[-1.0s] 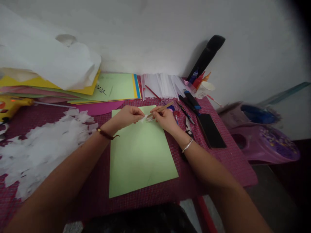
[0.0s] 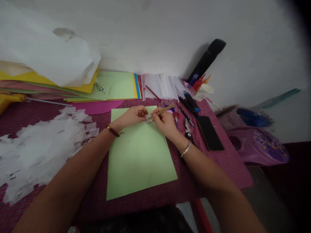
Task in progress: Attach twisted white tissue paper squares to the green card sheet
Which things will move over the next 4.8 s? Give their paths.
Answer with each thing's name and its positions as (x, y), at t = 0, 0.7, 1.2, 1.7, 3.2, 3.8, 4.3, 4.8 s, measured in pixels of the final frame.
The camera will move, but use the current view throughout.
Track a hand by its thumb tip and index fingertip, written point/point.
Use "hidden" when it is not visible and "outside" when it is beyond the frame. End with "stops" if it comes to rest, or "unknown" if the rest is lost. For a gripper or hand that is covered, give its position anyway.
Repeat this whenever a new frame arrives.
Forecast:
wooden stick: (162, 111) (158, 114) (159, 112) (161, 112) (169, 109) (166, 112) stops
white tissue square: hidden hidden hidden hidden (107, 127) (140, 117) (138, 114) (147, 118)
left hand: (148, 120)/(147, 116) (142, 110)/(141, 109) (123, 96)/(121, 96) unknown
right hand: (153, 115)/(152, 116) (151, 117)/(148, 119) (153, 115)/(153, 117) (151, 115)/(150, 117) (161, 110)/(159, 112) (160, 113)/(158, 115) (160, 112)/(158, 112) (161, 112)/(159, 115)

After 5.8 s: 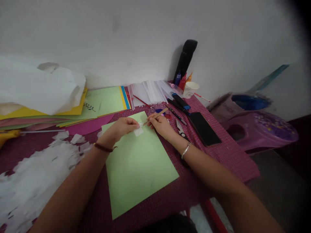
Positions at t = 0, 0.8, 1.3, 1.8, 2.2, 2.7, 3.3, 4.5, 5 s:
white tissue square: (138, 131) (139, 128) (134, 126) (134, 127) (137, 128) (137, 128) (137, 128) (144, 126) (144, 125)
left hand: (139, 127)/(138, 129) (141, 124)/(140, 125) (135, 117)/(133, 119) (133, 115)/(131, 117) (86, 118)/(84, 119) (131, 176)/(135, 164) (131, 173)/(135, 161) (141, 127)/(144, 129) (141, 125)/(142, 126)
right hand: (150, 118)/(148, 120) (147, 122)/(145, 125) (146, 123)/(143, 124) (146, 121)/(144, 123) (148, 121)/(147, 122) (150, 119)/(151, 121) (154, 116)/(155, 118) (157, 116)/(156, 117) (154, 118)/(153, 119)

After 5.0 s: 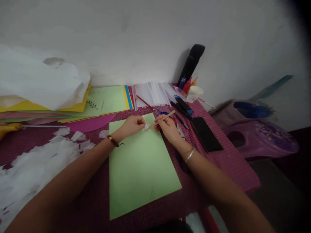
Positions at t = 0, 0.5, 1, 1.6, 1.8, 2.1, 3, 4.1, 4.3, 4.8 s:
wooden stick: (161, 120) (166, 118) (155, 127) (158, 125) (158, 126) (160, 123) (164, 120) (154, 127) (155, 128) (161, 124)
white tissue square: (104, 134) (104, 134) (104, 134) (104, 134) (105, 134) (102, 122) (146, 126) (144, 127) stops
left hand: (143, 126)/(144, 127) (141, 126)/(143, 127) (100, 126)/(95, 130) (102, 129)/(99, 129) (105, 133)/(105, 133) (100, 123)/(98, 123) (143, 128)/(144, 129) (134, 120)/(135, 118) (135, 122)/(137, 120) (133, 120)/(136, 119)
right hand: (157, 121)/(156, 121) (163, 117)/(161, 117) (152, 127)/(151, 129) (154, 126)/(153, 127) (153, 127)/(153, 128) (156, 124)/(155, 125) (161, 119)/(159, 119) (150, 128)/(146, 129) (150, 129)/(146, 129) (154, 123)/(154, 127)

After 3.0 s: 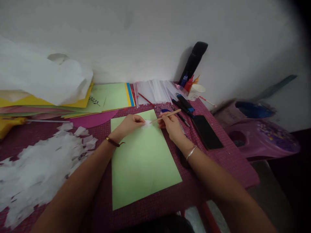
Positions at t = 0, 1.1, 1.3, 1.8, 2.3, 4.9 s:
wooden stick: (166, 116) (156, 124) (156, 125) (163, 121) (157, 123) (157, 123)
left hand: (145, 124)/(145, 126) (136, 116)/(137, 114) (137, 118)/(138, 116) (135, 116)/(138, 116) (82, 130)/(84, 129) (67, 129)/(65, 129)
right hand: (162, 115)/(161, 116) (152, 124)/(148, 125) (152, 125)/(147, 126) (155, 120)/(155, 124) (152, 123)/(152, 126) (150, 123)/(151, 126)

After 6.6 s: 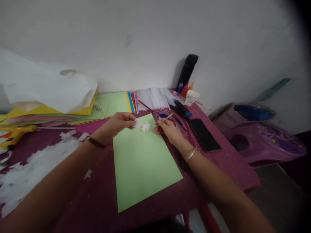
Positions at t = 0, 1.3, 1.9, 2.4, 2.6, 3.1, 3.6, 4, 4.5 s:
wooden stick: (163, 122) (161, 121) (158, 122) (157, 121) (157, 120) (166, 118) (159, 122) (153, 131) (158, 122)
white tissue square: (137, 122) (138, 121) (138, 122) (140, 124) (140, 126) (147, 125) stops
left hand: (136, 123)/(135, 123) (139, 121)/(136, 121) (139, 121)/(137, 121) (139, 124)/(138, 124) (139, 125)/(139, 126) (147, 126)/(146, 127) (147, 125)/(146, 126) (142, 122)/(141, 126) (143, 123)/(142, 125)
right hand: (156, 121)/(156, 124) (155, 121)/(155, 124) (152, 121)/(154, 123) (153, 120)/(154, 122) (154, 119)/(153, 121) (159, 117)/(160, 121) (154, 122)/(153, 125) (148, 132)/(147, 134) (154, 122)/(153, 124)

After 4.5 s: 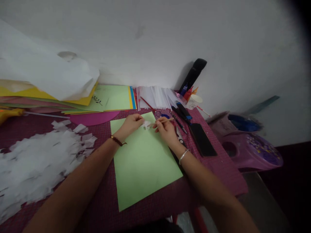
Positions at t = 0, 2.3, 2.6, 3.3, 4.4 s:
wooden stick: (161, 122) hidden (171, 129) (163, 121) (164, 121)
white tissue square: hidden hidden (66, 123) (136, 114) (146, 124)

